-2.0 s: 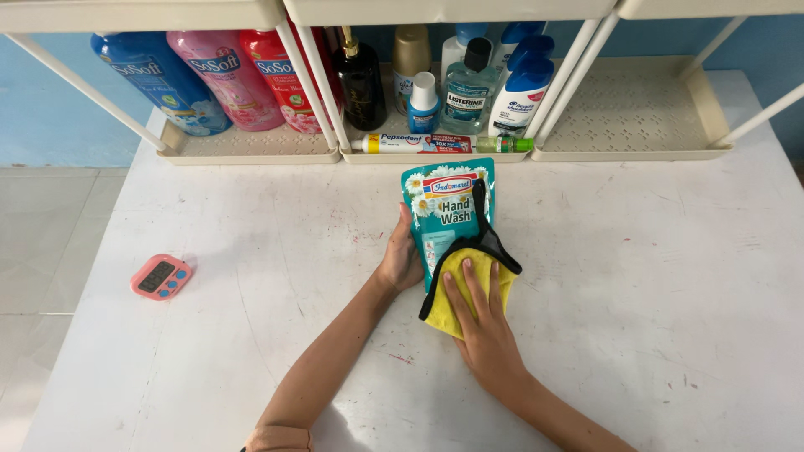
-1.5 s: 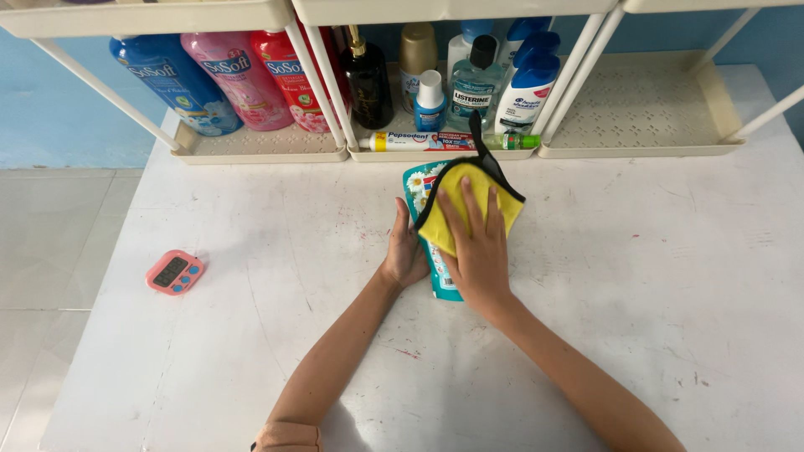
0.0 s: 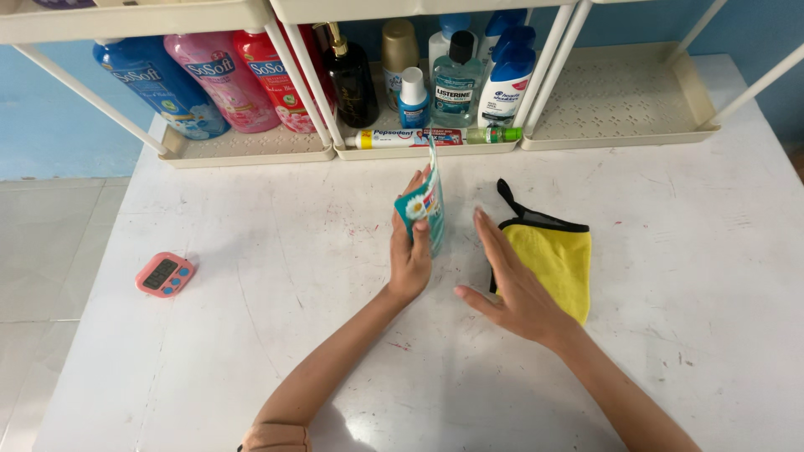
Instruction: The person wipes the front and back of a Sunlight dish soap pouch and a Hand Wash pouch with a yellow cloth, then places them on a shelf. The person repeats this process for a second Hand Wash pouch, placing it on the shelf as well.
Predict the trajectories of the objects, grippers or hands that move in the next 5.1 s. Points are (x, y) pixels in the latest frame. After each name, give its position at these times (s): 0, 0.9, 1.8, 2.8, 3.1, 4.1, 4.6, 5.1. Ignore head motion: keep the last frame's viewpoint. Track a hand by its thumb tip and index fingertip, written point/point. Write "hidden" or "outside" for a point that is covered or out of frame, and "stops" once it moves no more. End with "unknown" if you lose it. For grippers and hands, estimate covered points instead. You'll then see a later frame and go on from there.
teal Hand Wash pouch: (425, 208) (455, 210) (442, 212) outside outside outside stops
left hand: (425, 222)/(428, 187) (413, 191)/(416, 188) (403, 221)/(406, 218) outside outside (729, 169)/(797, 109) outside outside
right hand: (458, 291)/(479, 217) (504, 175)/(491, 187) (471, 223)/(474, 227) outside outside outside outside outside

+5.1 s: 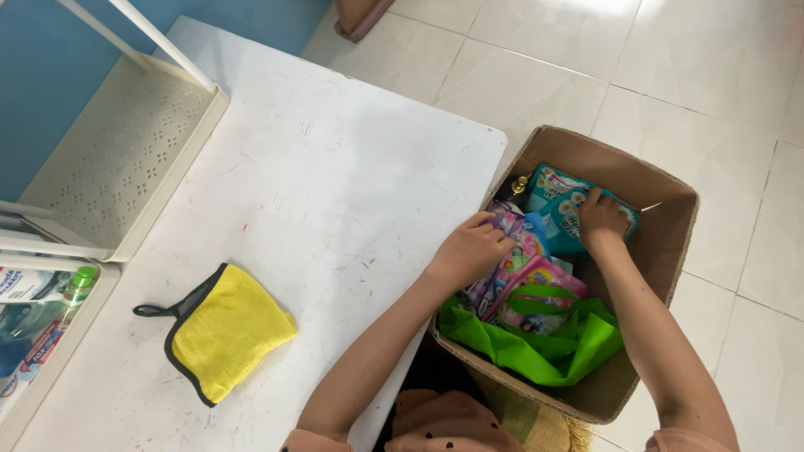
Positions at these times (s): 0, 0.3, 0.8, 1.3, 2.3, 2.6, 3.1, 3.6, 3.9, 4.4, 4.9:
yellow cloth with black trim: (229, 333) (229, 333) (229, 333) (229, 333) (229, 333) (229, 333) (227, 335) (105, 443) (1, 450) outside outside
teal Hand Wash pouch: (585, 213) (581, 216) (609, 161) (193, 290) (75, 399) (80, 403) (95, 396) (99, 388) (90, 406) (86, 409) (69, 426)
left hand: (497, 248)/(504, 246) (494, 248)/(506, 246) (526, 263)/(495, 176) (253, 300)/(202, 273) (158, 394)/(98, 387) (139, 395)/(108, 387) (106, 412)/(95, 394) outside/(94, 387) outside/(77, 401) outside/(74, 396) outside/(38, 415)
right hand: (590, 217)/(600, 190) (580, 217)/(588, 213) (642, 144)/(625, 158) (126, 299)/(143, 295) outside/(19, 365) outside/(21, 360) (265, 375)/(189, 331) outside outside outside outside

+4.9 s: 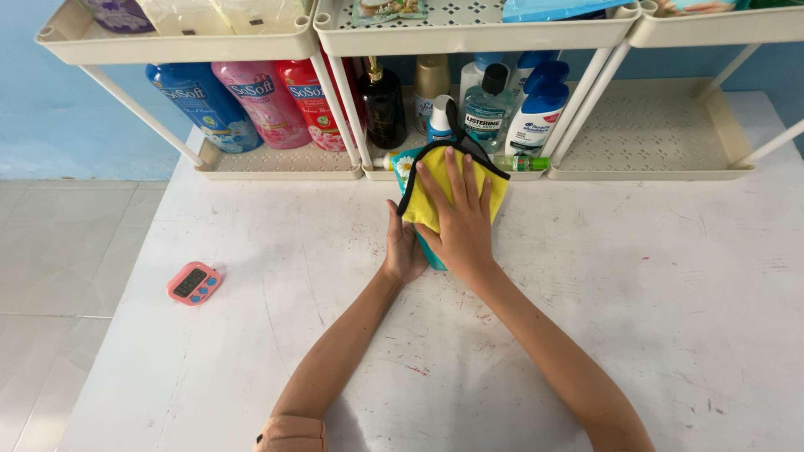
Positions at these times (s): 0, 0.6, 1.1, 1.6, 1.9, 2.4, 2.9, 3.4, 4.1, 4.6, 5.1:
yellow cloth with black trim: (454, 188) (449, 191) (460, 192) (460, 211) (457, 222) (466, 201) (464, 183) (473, 203) (466, 194) (454, 186) (456, 205)
teal Hand Wash pouch: (440, 208) (450, 207) (445, 208) (448, 210) (444, 210) (446, 213) (443, 222) (446, 224) (443, 223) (454, 228) (448, 232)
left hand: (387, 200)/(436, 185) (403, 202)/(439, 187) (408, 203)/(443, 194) (401, 200)/(445, 193) (402, 201)/(443, 193) (411, 203)/(447, 194) (408, 206)/(444, 197) (413, 209)/(446, 199) (419, 215)/(446, 205) (399, 210)/(444, 200) (391, 209)/(444, 199)
right hand: (416, 227)/(419, 171) (409, 231)/(409, 176) (427, 227)/(432, 174) (430, 245)/(432, 193) (424, 255)/(421, 209) (437, 234)/(448, 184) (434, 208)/(451, 160) (449, 240)/(466, 189) (434, 225)/(454, 177) (422, 224)/(417, 182) (427, 244)/(417, 202)

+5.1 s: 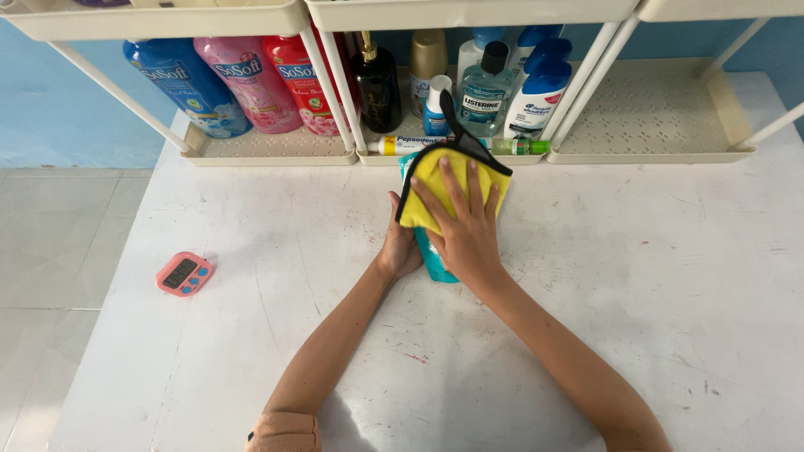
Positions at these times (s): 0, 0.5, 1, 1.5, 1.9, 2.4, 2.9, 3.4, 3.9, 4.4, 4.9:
yellow cloth with black trim: (454, 188) (457, 211) (453, 227) (449, 234) (455, 230) (459, 195) (473, 170) (479, 179) (523, 222) (507, 238) (460, 262)
teal Hand Wash pouch: (446, 216) (449, 211) (447, 209) (447, 208) (446, 208) (445, 216) (451, 220) (452, 223) (458, 221) (474, 221) (453, 208)
left hand: (387, 194)/(441, 183) (392, 193)/(446, 187) (388, 192)/(444, 187) (387, 191)/(444, 190) (387, 193)/(445, 191) (387, 195)/(442, 187) (400, 196)/(447, 189) (418, 208)/(450, 195) (425, 199)/(446, 189) (466, 231)/(458, 189) (407, 198)/(441, 188)
right hand: (424, 229)/(414, 185) (431, 251)/(421, 206) (432, 267)/(414, 225) (427, 274)/(409, 234) (434, 269)/(419, 225) (442, 236)/(452, 185) (451, 203)/(473, 154) (460, 217)/(480, 166) (496, 228)/(496, 222) (485, 246)/(503, 229) (453, 295)/(450, 253)

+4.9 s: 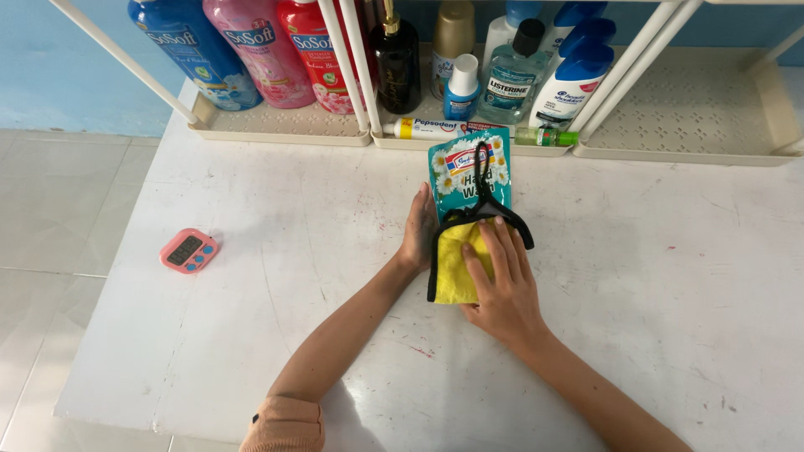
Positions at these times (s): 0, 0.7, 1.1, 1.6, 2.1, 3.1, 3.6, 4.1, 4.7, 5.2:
yellow cloth with black trim: (477, 256) (481, 216) (470, 195) (484, 212) (481, 233) (478, 249) (478, 212) (479, 188) (485, 184) (491, 168)
teal Hand Wash pouch: (472, 198) (475, 209) (471, 212) (476, 212) (479, 209) (475, 208) (473, 210) (465, 215) stops
left hand: (425, 185)/(461, 176) (429, 191)/(478, 191) (417, 195)/(469, 182) (422, 191)/(476, 191) (422, 191)/(480, 195) (417, 190)/(475, 194) (417, 189)/(471, 189) (431, 194)/(467, 187) stops
right hand: (467, 289)/(468, 246) (453, 256)/(449, 204) (435, 239)/(437, 187) (455, 252)/(461, 200) (456, 273)/(457, 221) (458, 286)/(450, 233) (449, 257)/(449, 206) (445, 230)/(455, 176) (452, 228)/(468, 170) (458, 206)/(479, 150)

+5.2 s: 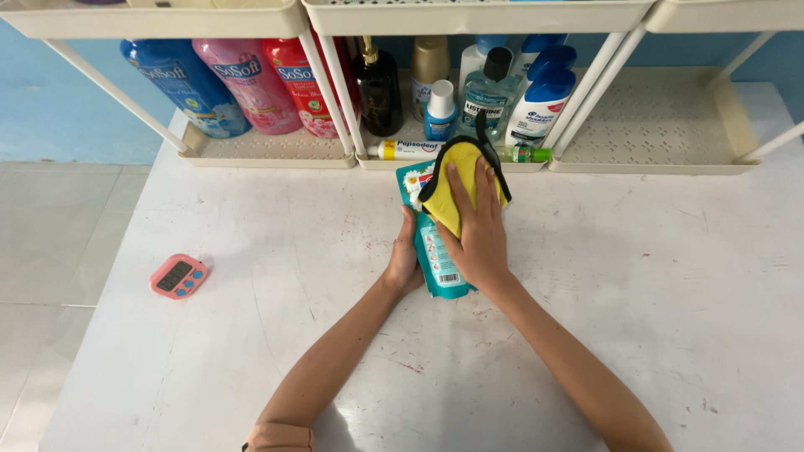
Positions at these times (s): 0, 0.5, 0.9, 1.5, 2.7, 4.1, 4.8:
yellow cloth with black trim: (465, 183) (462, 185) (465, 260) (467, 256) (446, 207) (556, 278) (556, 278)
teal Hand Wash pouch: (443, 229) (442, 226) (450, 219) (447, 224) (448, 218) (450, 211) (466, 206)
left hand: (405, 207)/(443, 198) (399, 203)/(442, 196) (404, 202)/(447, 200) (403, 205)/(447, 199) (405, 207)/(443, 195) (457, 234)/(454, 190) (433, 194)/(431, 180)
right hand: (437, 221)/(452, 168) (436, 231)/(448, 177) (444, 302)/(450, 244) (445, 301)/(457, 239) (417, 248)/(422, 197) (462, 282)/(493, 215) (506, 188)/(503, 172)

